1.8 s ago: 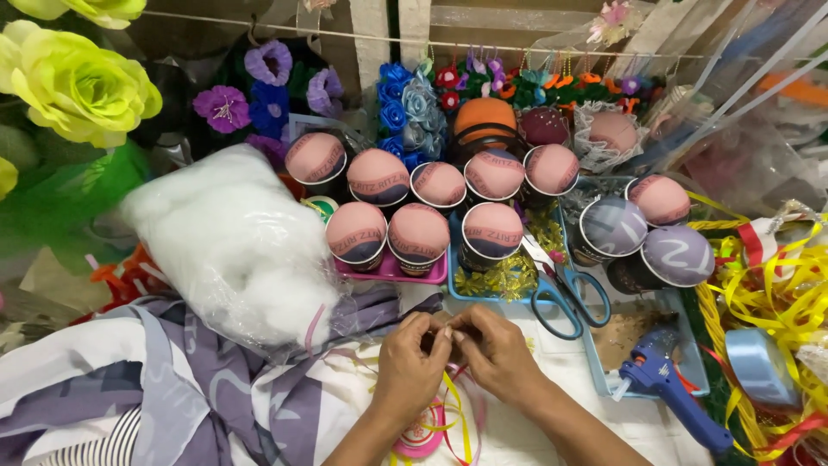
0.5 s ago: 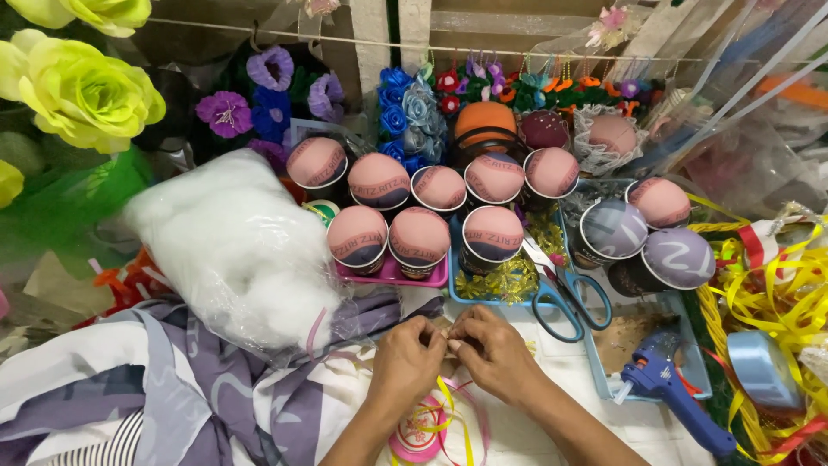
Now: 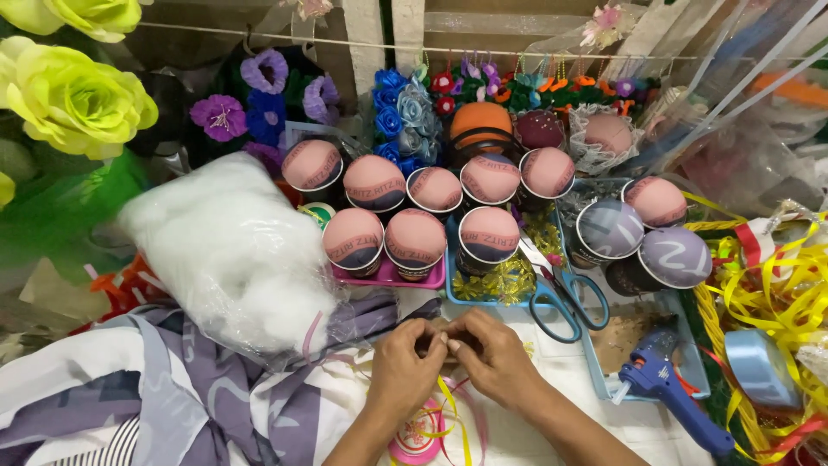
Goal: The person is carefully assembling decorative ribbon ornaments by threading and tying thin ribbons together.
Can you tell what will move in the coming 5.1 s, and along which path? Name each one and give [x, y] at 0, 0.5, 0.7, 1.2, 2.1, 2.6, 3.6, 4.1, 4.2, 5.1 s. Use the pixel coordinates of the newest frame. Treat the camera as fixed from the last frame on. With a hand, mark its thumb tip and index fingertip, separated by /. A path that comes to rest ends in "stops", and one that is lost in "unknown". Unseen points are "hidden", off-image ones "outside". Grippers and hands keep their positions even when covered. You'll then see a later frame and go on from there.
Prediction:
bunch of thin yellow, pink and red ribbons: [448, 395] [453, 397] [453, 398] [452, 393] [455, 396] [455, 395] [450, 387] [442, 380] stops
thin gold thread: hidden hidden hidden hidden [452, 336] [451, 328] [490, 330] [518, 319] [518, 319] [449, 351]
left hand: [441, 338]/[437, 348] [442, 340]/[434, 348] [442, 339]/[439, 342] [442, 335]/[442, 343] [452, 339]/[454, 345] [455, 345]/[455, 352] [442, 330]/[446, 342] [422, 319]/[426, 332] [423, 319]/[427, 333] [422, 332]/[441, 336]
right hand: [453, 342]/[448, 337] [456, 343]/[454, 340] [456, 344]/[454, 340] [455, 336]/[458, 342] [461, 337]/[461, 336] [459, 339]/[461, 338] [552, 305]/[550, 309] [618, 279]/[617, 292] [613, 282]/[617, 297] [465, 362]/[473, 372]

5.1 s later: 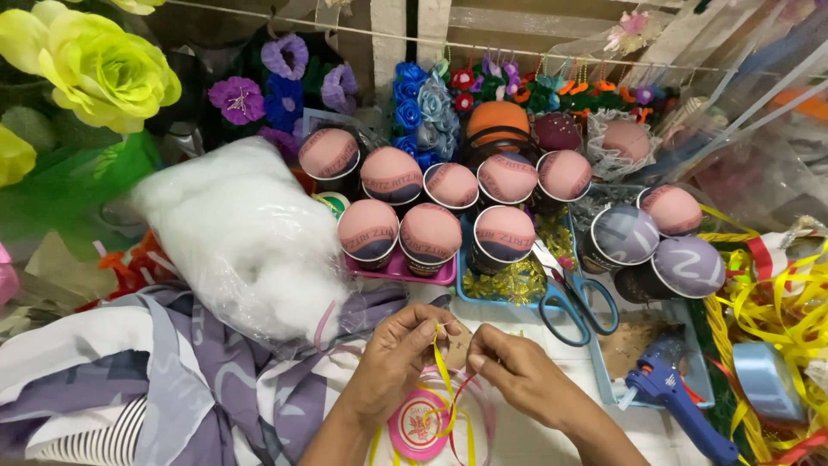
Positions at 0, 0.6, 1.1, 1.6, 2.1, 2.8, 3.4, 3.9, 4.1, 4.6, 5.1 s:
bunch of thin yellow, pink and red ribbons: [448, 378] [441, 378] [449, 384] [460, 387] [460, 387] [457, 391] [450, 391] [460, 393] [465, 406] stops
left hand: [434, 325]/[451, 330] [428, 320]/[430, 333] [446, 329]/[449, 347] [461, 339]/[462, 356] [458, 337]/[461, 353] [464, 343]/[464, 359] [460, 342]/[462, 356] [466, 348]/[469, 361] [477, 362]/[475, 379] [475, 359]/[475, 375] [473, 355]/[471, 371]
right hand: [471, 358]/[478, 368] [470, 365]/[479, 371] [492, 328]/[479, 321] [474, 342]/[474, 349] [477, 348]/[464, 329] [479, 346]/[478, 354] [478, 337]/[478, 346] [471, 336]/[471, 346] [470, 339]/[469, 348] stops

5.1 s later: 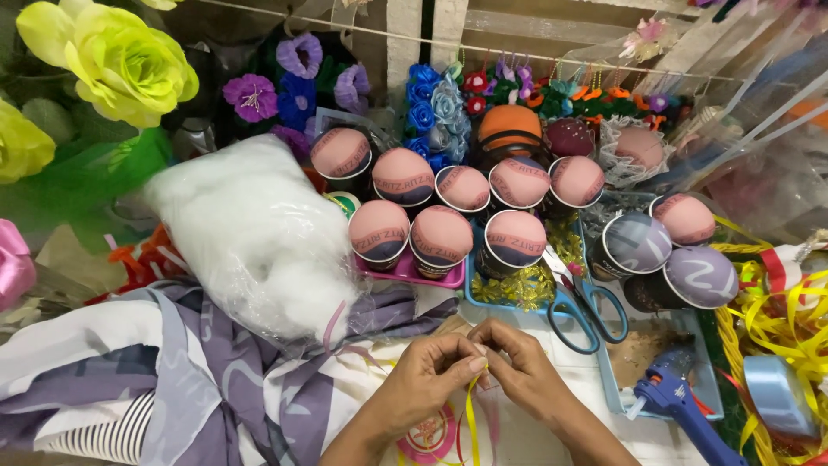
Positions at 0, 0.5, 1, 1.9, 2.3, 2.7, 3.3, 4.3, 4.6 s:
bunch of thin yellow, pink and red ribbons: [471, 406] [467, 397] [468, 394] [463, 387] [466, 389] [465, 387] [464, 390] [452, 394] [446, 394]
thin gold thread: hidden [474, 339] [471, 327] [466, 313] [466, 324] [470, 329] [464, 337] [491, 326] [474, 336]
left hand: [484, 360]/[481, 376] [475, 345]/[474, 361] [467, 337]/[469, 354] [453, 326]/[459, 335] [459, 330]/[464, 343] [460, 333]/[461, 346] [453, 331]/[457, 348] [428, 337]/[428, 353] [417, 334]/[417, 351]
right hand: [476, 345]/[473, 356] [477, 346]/[479, 358] [481, 340]/[473, 344] [481, 329]/[470, 330] [504, 322]/[506, 295] [476, 338]/[461, 320] [474, 342]/[479, 361] [547, 300]/[531, 299] [517, 327]/[502, 325]

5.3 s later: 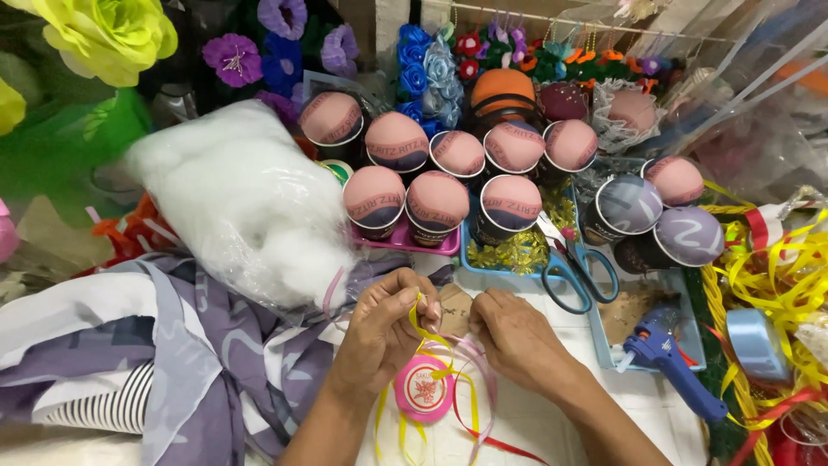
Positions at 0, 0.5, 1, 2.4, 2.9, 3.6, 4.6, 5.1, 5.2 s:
bunch of thin yellow, pink and red ribbons: [441, 352] [446, 348] [441, 347] [453, 349] [450, 349] [454, 356] [436, 350] [448, 315] [452, 302]
thin gold thread: hidden hidden hidden [484, 288] [444, 319] [505, 280] [557, 275] [480, 224] [478, 212]
left hand: [417, 293]/[417, 309] [422, 294]/[425, 312] [421, 293]/[424, 309] [426, 292]/[426, 309] [428, 297]/[432, 315] [442, 303]/[442, 320] [429, 294]/[429, 311] [428, 244]/[432, 254] [430, 221]/[433, 236]
right hand: [480, 324]/[481, 328] [474, 328]/[485, 324] [481, 312]/[486, 318] [539, 278]/[536, 276] [450, 326]/[474, 343] [578, 259]/[573, 250] [649, 227]/[655, 217] [531, 199]/[505, 188] [523, 198]/[498, 184]

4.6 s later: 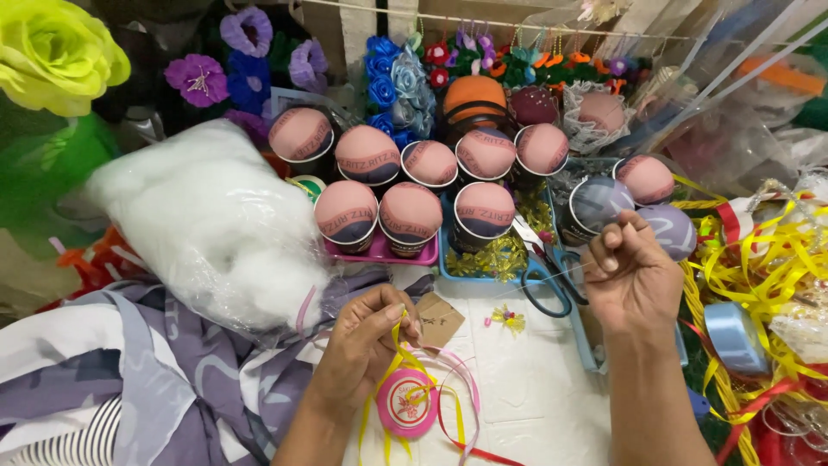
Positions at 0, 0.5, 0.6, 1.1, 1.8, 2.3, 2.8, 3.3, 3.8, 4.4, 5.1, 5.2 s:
bunch of thin yellow, pink and red ribbons: [410, 366] [424, 331] [428, 314] [432, 259] [411, 256] [412, 252] [403, 246] [401, 235] [400, 231] [423, 304] [420, 348] [416, 340]
thin gold thread: [530, 282] [447, 236] [445, 224] [447, 213] [452, 200] [446, 200] [419, 196] [400, 203] [427, 190] [562, 164] [516, 182] [506, 187]
left hand: [401, 309]/[402, 326] [398, 258]/[402, 268] [399, 236]/[402, 250] [440, 230]/[440, 243] [404, 212]/[404, 226] [402, 207]/[408, 227] [385, 189]/[421, 174] [391, 189]/[423, 165] [393, 192]/[401, 204] [454, 266]/[447, 281] [446, 313]/[444, 301] [459, 312]/[447, 289]
right hand: [621, 228]/[626, 218] [494, 210]/[469, 200] [486, 210]/[462, 196] [457, 200]/[431, 195] [493, 179]/[470, 175] [493, 184]/[465, 179] [467, 202]/[448, 206] [416, 219]/[418, 220] [457, 197]/[462, 210] [585, 156]/[574, 162] [518, 198]/[513, 209] [510, 203]/[508, 212]

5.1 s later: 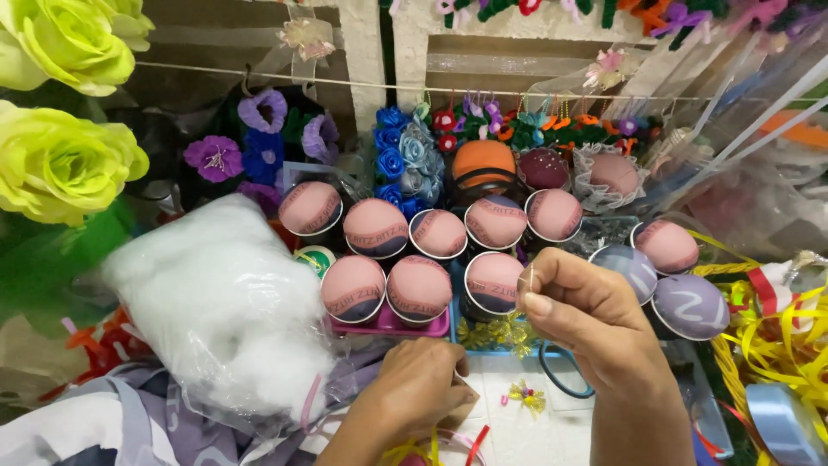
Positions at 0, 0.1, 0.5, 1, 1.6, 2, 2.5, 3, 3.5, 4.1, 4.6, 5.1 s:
thin gold thread: [530, 278] [520, 283] [469, 310] [450, 310] [450, 311] [420, 300] [420, 312] [415, 295] [410, 306] [444, 300] [418, 299] [444, 305]
left hand: [462, 394]/[459, 378] [475, 396]/[462, 366] [445, 316]/[470, 304] [457, 318]/[425, 300] [444, 307]/[437, 304] [359, 278]/[356, 285] [403, 290]/[400, 300] [394, 293]/[392, 296] [349, 281]/[345, 284] [437, 309]/[433, 330] [371, 282]/[372, 287] [443, 311]/[441, 317]
right hand: [533, 298]/[529, 306] [524, 302]/[524, 309] [478, 326]/[485, 336] [455, 326]/[470, 342] [448, 328]/[464, 339] [473, 303]/[484, 313] [465, 300]/[455, 269] [435, 334]/[413, 293] [464, 316]/[465, 328] [464, 317]/[446, 301] [467, 317]/[445, 304] [471, 312]/[453, 304]

